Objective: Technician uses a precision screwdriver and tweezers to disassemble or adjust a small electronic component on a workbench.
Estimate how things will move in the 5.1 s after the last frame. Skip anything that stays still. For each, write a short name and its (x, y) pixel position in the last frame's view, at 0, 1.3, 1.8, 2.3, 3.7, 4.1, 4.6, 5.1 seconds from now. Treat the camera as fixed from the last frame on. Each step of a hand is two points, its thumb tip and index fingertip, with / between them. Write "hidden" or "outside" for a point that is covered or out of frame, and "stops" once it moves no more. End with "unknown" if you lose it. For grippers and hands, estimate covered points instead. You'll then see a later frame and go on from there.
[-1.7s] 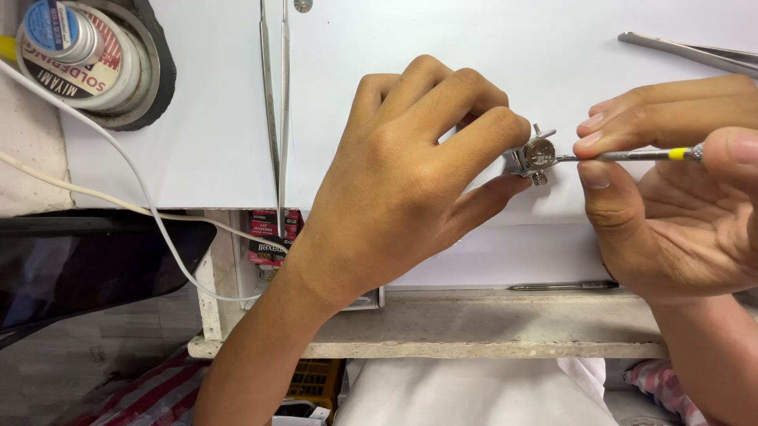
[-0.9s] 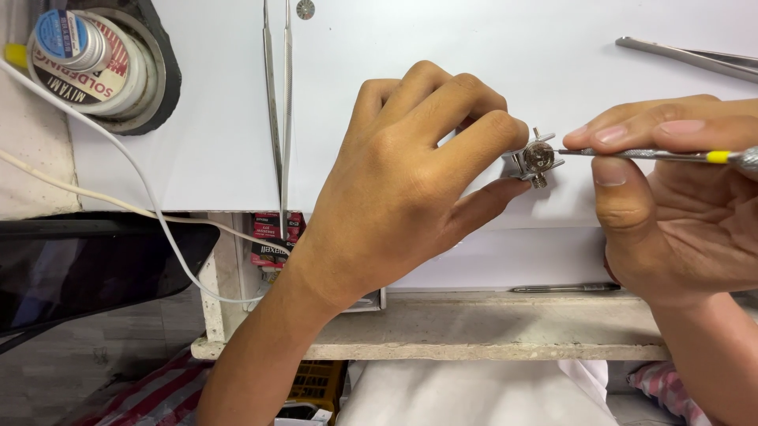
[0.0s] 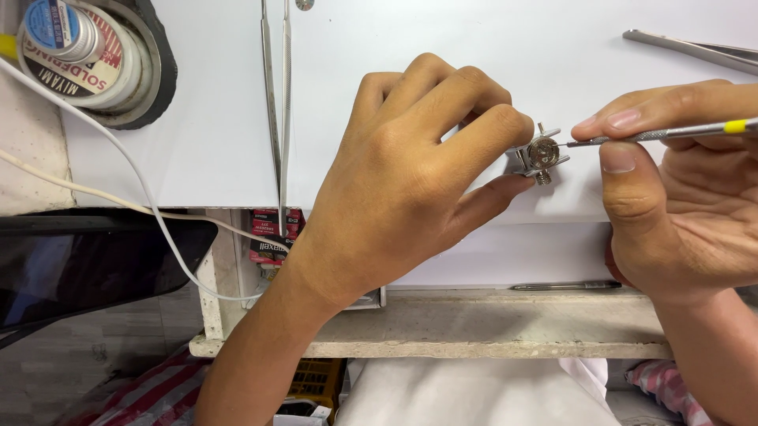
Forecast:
precision screwdriver with yellow band: (669, 134) (659, 127) (669, 117) (666, 118) (655, 123) (654, 124) (686, 107) (670, 118)
left hand: (527, 166)/(516, 141) (529, 166)/(513, 145) (534, 168)/(515, 143) (533, 168)/(514, 143) (542, 165)/(518, 143) (542, 163)/(517, 145) (528, 168)/(516, 143) (531, 167)/(516, 141)
right hand: (619, 127)/(668, 117) (597, 142)/(721, 81) (601, 129)/outside (598, 130)/outside (596, 135)/outside (584, 127)/(749, 74) (628, 113)/(683, 103) (603, 118)/(645, 117)

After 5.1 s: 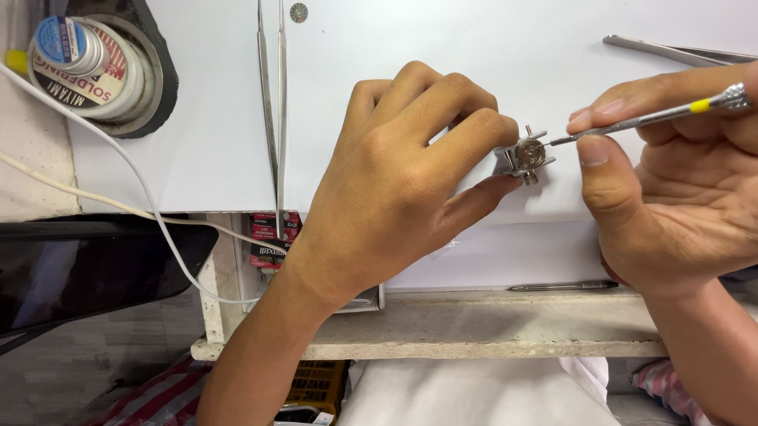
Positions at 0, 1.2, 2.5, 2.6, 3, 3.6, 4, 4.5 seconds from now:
right hand: (586, 120)/(626, 118) (585, 134)/(713, 87) (573, 119)/(636, 113) (577, 117)/(646, 109) (574, 122)/(686, 87) (583, 113)/(656, 107) (576, 113)/(669, 95) (611, 114)/(628, 128)

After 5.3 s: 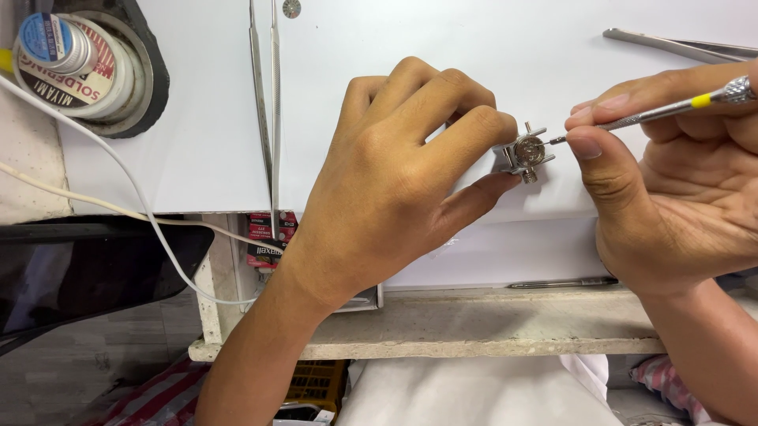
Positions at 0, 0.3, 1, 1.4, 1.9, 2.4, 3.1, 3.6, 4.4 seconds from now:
precision screwdriver with yellow band: (648, 115) (649, 114) (645, 115) (678, 103) (651, 113) stops
steel tweezers: (687, 49) (687, 49) (687, 49) (687, 49) (687, 49) (697, 79) (726, 163) (733, 163) outside
right hand: (575, 108)/(636, 111) (576, 111)/(678, 84) (574, 122)/(734, 53) (615, 108)/(654, 107) (716, 104)/(678, 103) unknown

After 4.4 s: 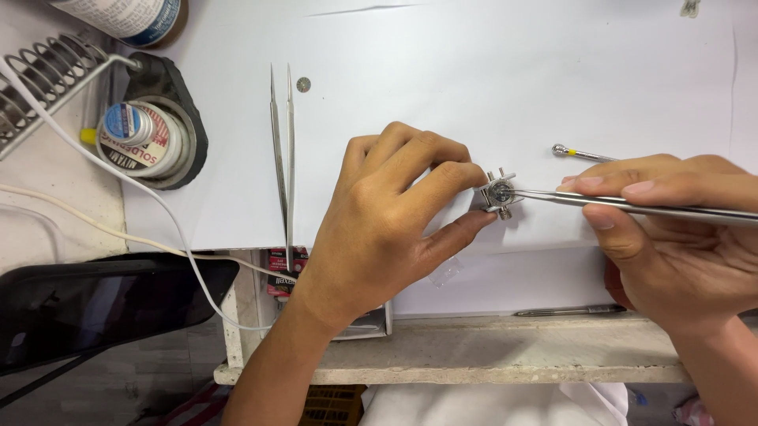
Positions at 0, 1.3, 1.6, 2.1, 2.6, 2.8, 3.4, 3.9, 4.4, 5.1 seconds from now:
steel tweezers: (651, 208) outside outside outside outside outside (757, 194) (725, 195) (713, 196) (688, 199)
metal holder with watch movement: (499, 194) (508, 195) (510, 196) (511, 195) (519, 194) (520, 194) (519, 196) (515, 196) stops
left hand: (494, 205)/(475, 187) (506, 209)/(490, 188) (506, 211)/(490, 186) (509, 211)/(490, 181) (512, 203)/(502, 196) (506, 199)/(500, 197) (509, 198)/(502, 193) (509, 200)/(499, 184) (499, 191)/(501, 200) (498, 191)/(497, 198)
right hand: (597, 202)/(642, 196) (581, 207)/(619, 195) (585, 205)/(621, 195) (636, 154)/(672, 154) (634, 190)/(662, 181) (609, 190)/(641, 180) (605, 192)/(639, 190) (611, 190)/(650, 187) (615, 189)/(651, 190) (615, 191)/(648, 195)

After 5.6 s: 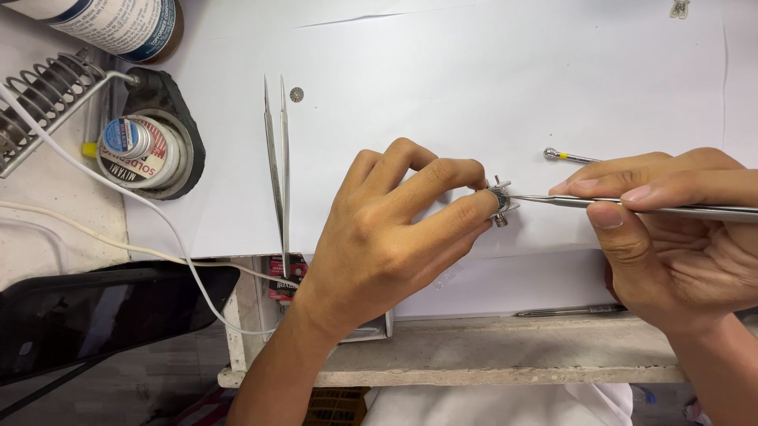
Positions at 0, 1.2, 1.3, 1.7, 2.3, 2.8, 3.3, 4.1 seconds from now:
steel tweezers: (651, 208) (653, 203) (664, 192) (683, 138) (671, 144) (672, 147) stops
right hand: (602, 194)/(635, 197) (623, 192)/(654, 192) (641, 187)/(677, 180) (678, 141)/(708, 120) (647, 142)/(675, 128) (644, 142)/(674, 133) (655, 140)/(674, 130) (650, 144)/(679, 139)

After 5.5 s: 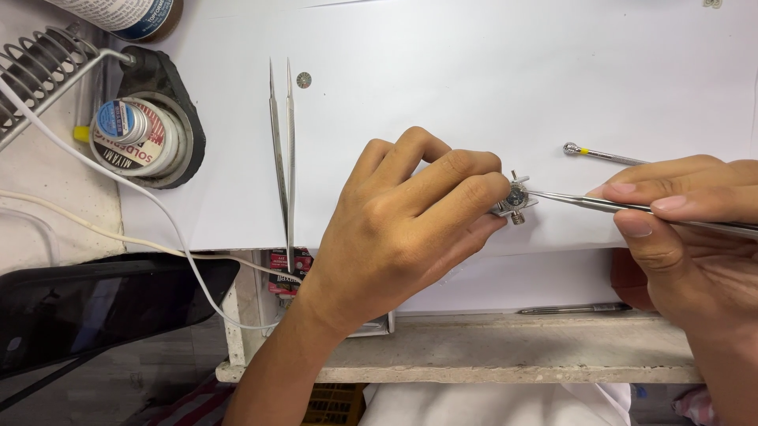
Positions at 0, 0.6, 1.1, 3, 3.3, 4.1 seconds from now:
steel tweezers: (657, 213) (659, 215) (660, 214) hidden (630, 114) (630, 114)

